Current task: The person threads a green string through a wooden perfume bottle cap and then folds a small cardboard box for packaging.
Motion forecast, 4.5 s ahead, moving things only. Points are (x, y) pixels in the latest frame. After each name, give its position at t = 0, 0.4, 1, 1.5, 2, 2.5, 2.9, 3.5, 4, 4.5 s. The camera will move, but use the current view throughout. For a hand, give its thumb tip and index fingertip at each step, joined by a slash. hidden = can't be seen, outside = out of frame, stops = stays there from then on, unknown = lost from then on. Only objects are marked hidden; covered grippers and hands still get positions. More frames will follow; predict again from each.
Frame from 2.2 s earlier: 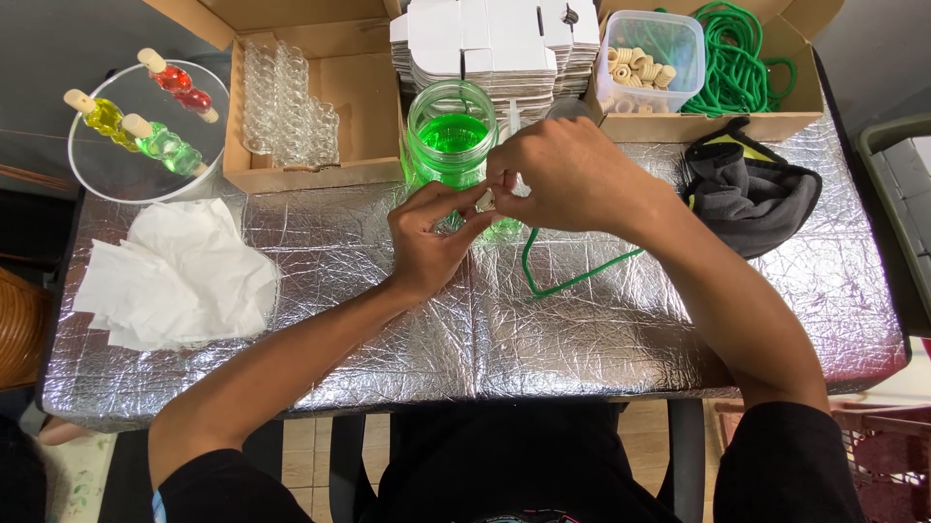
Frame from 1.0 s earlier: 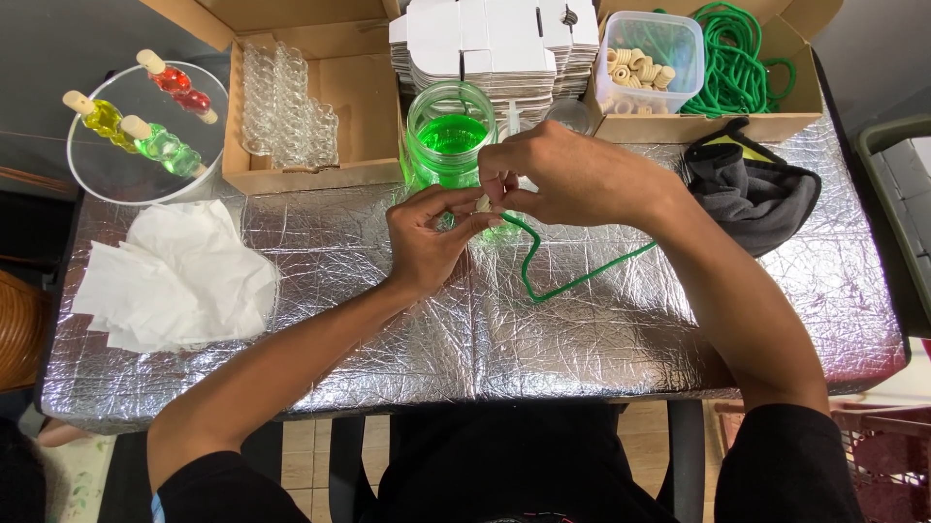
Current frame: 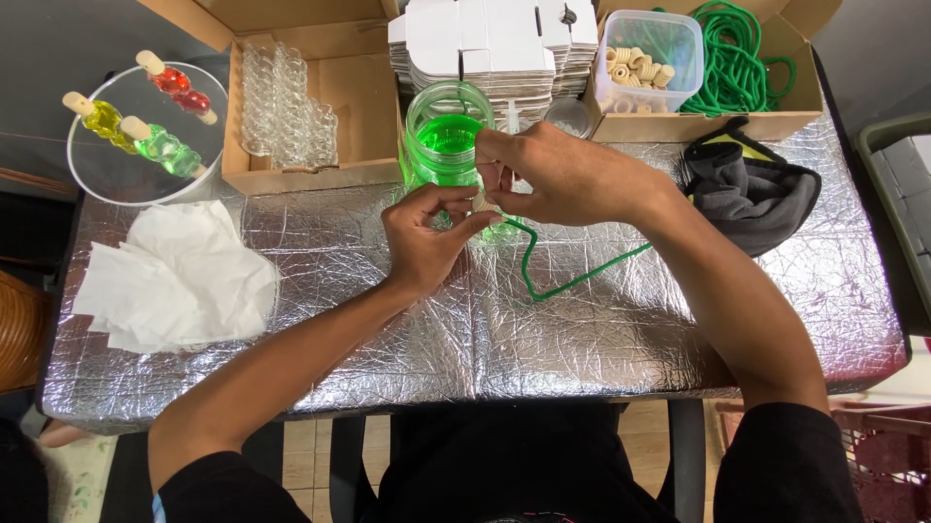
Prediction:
left hand: (498, 216)/(477, 191) (497, 217)/(476, 192) (497, 217)/(476, 192) (495, 216)/(475, 193) (492, 211)/(474, 193) (491, 210)/(473, 191) (490, 211)/(473, 187) (488, 209)/(476, 187) stops

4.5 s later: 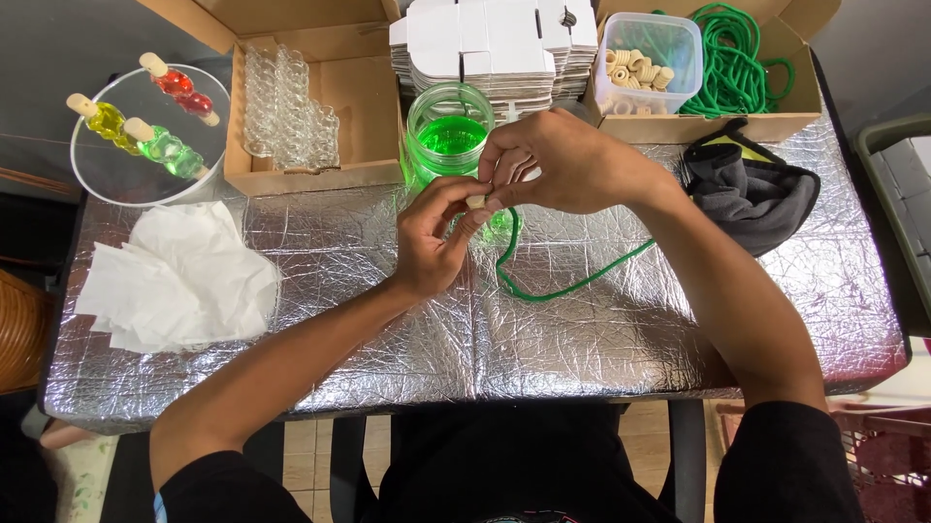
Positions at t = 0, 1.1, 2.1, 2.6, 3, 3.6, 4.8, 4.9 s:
green string: (527, 296) (539, 289) (544, 274) (546, 237) (547, 239) stops
left hand: (482, 208)/(486, 183) (475, 216)/(477, 241) (479, 207)/(486, 232) (473, 209)/(484, 188) (477, 212)/(476, 167) (489, 221)/(475, 202) (477, 210)/(479, 181) (478, 209)/(478, 183)
right hand: (487, 210)/(483, 187) (500, 212)/(499, 217) (503, 209)/(496, 202) (516, 181)/(517, 182) (513, 192)/(526, 196) (504, 202)/(513, 204) (512, 196)/(529, 202) (511, 195)/(528, 202)

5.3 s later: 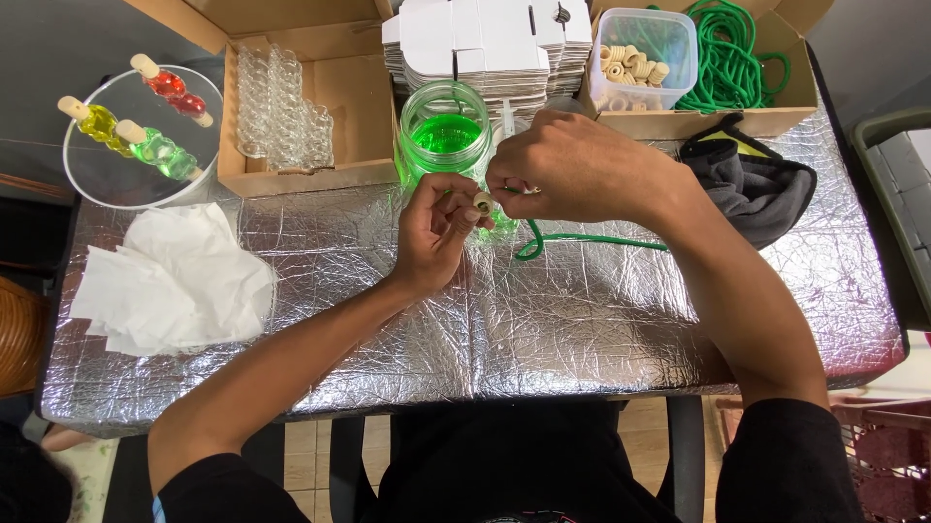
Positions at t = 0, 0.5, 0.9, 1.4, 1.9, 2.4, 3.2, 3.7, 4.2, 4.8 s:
green string: (535, 244) (538, 244) (535, 246) (524, 254) (521, 257) (527, 254) (529, 253) (529, 254) (526, 250) (566, 200)
left hand: (474, 208)/(474, 185) (486, 209)/(477, 187) (485, 207)/(476, 190) (483, 211)/(483, 188) (489, 215)/(488, 184) (490, 213)/(482, 184) (490, 210)/(480, 186) (492, 209)/(483, 186) (493, 214)/(482, 187) (504, 230)/(495, 205)
right hand: (505, 192)/(524, 200) (506, 194)/(491, 193) (498, 195)/(486, 194) (485, 217)/(472, 218) (491, 213)/(486, 189) (499, 199)/(490, 187) (492, 197)/(487, 199) (491, 198)/(489, 189) (537, 150)/(529, 143) (485, 207)/(519, 213)

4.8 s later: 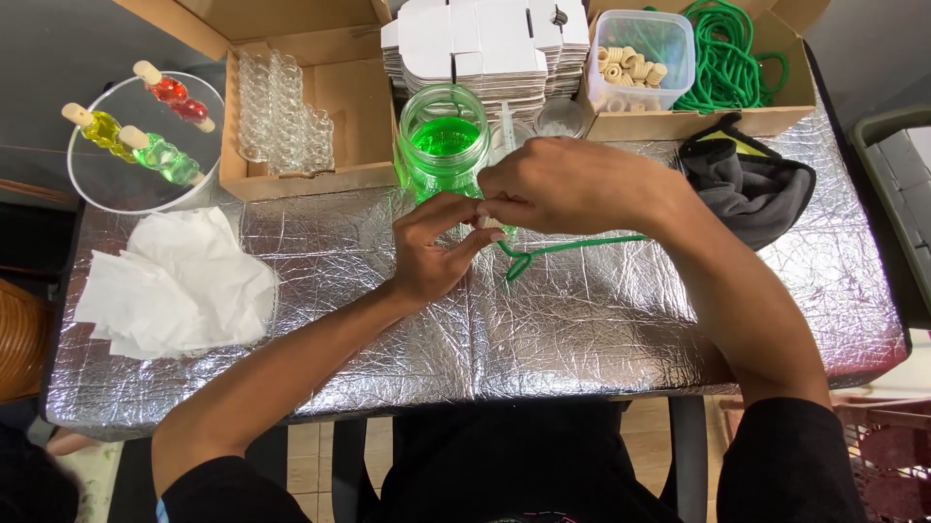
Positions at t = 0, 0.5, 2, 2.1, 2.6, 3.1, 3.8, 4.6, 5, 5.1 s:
green string: (563, 201) (607, 144) (511, 205) (515, 207) (528, 274) (535, 286) (488, 234) (564, 167) (564, 202) (560, 206)
wooden bottle cap: (487, 221) (497, 223) (495, 227) (499, 227) (489, 231) (487, 226) (484, 219) (494, 232) (504, 249) (504, 253)
left hand: (502, 232)/(493, 207) (507, 238)/(500, 209) (492, 238)/(502, 221) (492, 240)/(510, 218) (482, 226)/(503, 208) (488, 250)/(499, 234) (487, 230)/(480, 209) (502, 246)/(490, 235) (509, 264)/(500, 255) (507, 269)/(501, 248)
right hand: (483, 209)/(517, 215) (757, 18)/(721, 71) (594, 210)/(568, 187) (583, 194)/(559, 167) (511, 243)/(492, 188) (456, 252)/(468, 249) (482, 255)/(479, 206) (620, 127)/(609, 118) (585, 166)/(579, 157) (569, 185)/(554, 167)

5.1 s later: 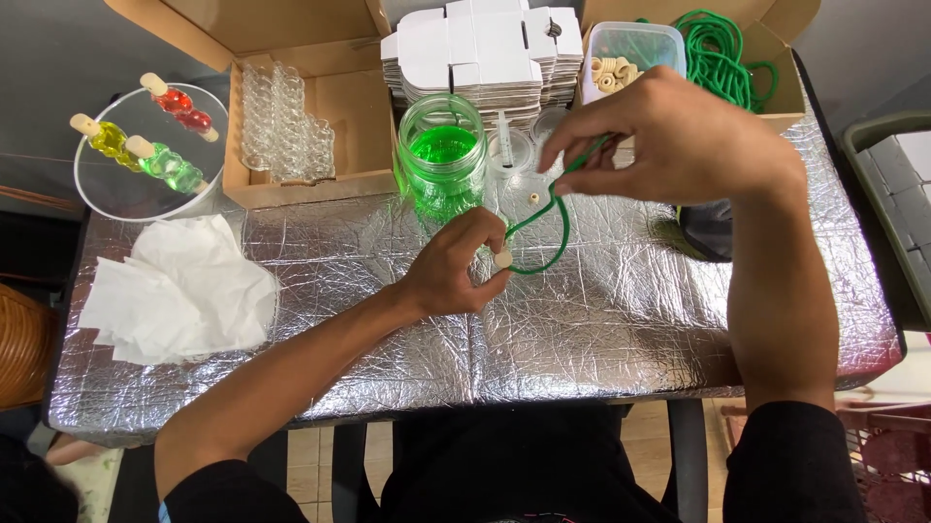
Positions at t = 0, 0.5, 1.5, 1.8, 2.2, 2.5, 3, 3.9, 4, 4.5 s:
green string: (556, 211) (517, 249) (514, 249) (511, 252) (508, 255) (507, 252) (513, 251) (508, 247) stops
wooden bottle cap: (502, 257) (501, 282) (497, 282) stops
left hand: (506, 273)/(500, 252) (492, 249)/(501, 223) (493, 241)/(493, 224) (495, 232)/(500, 229) (498, 237)/(499, 232) (496, 238)/(502, 232) (490, 230)/(501, 224) (485, 223)/(492, 216) stops
right hand: (564, 190)/(550, 172) (511, 249)/(488, 231) (500, 233)/(478, 234) (501, 230)/(485, 228) (509, 226)/(489, 223) (521, 219)/(497, 217) (505, 222)/(492, 218) (489, 225)/(470, 216) (487, 221)/(467, 214) (484, 208)/(465, 208)

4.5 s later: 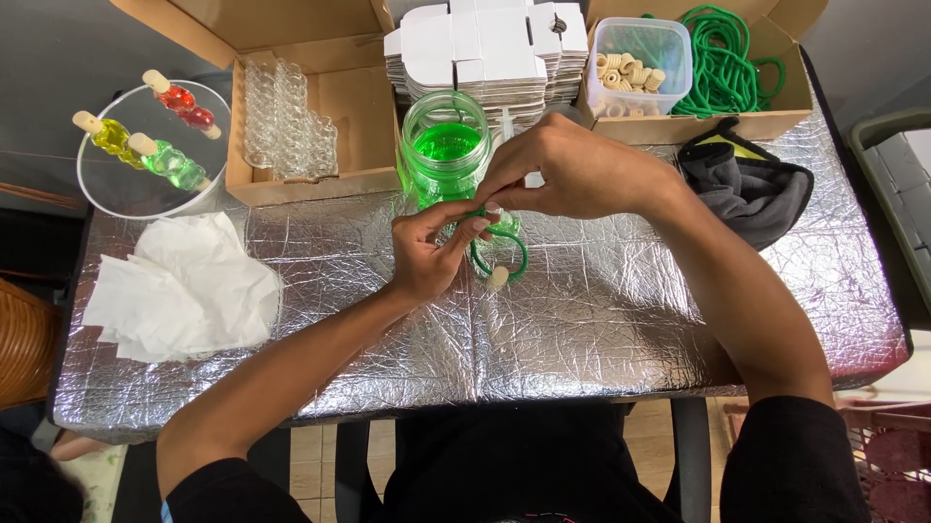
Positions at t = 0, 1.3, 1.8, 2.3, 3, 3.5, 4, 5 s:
small wooden bead: hidden hidden (517, 191) (508, 203) (507, 214) (506, 216) (502, 220) (482, 204)
left hand: (491, 219)/(494, 206) (493, 222)/(501, 224) (492, 220)/(503, 223) (493, 218)/(503, 223) (494, 229)/(504, 231) (496, 233)/(506, 233) (497, 229)/(507, 230) (480, 213)/(481, 203)
right hand: (488, 205)/(468, 205) (541, 206)/(536, 201) (521, 189)/(503, 187) (511, 206)/(501, 202) (506, 216)/(496, 215) (509, 224)/(497, 220) (505, 224)/(499, 215) (482, 195)/(486, 199)

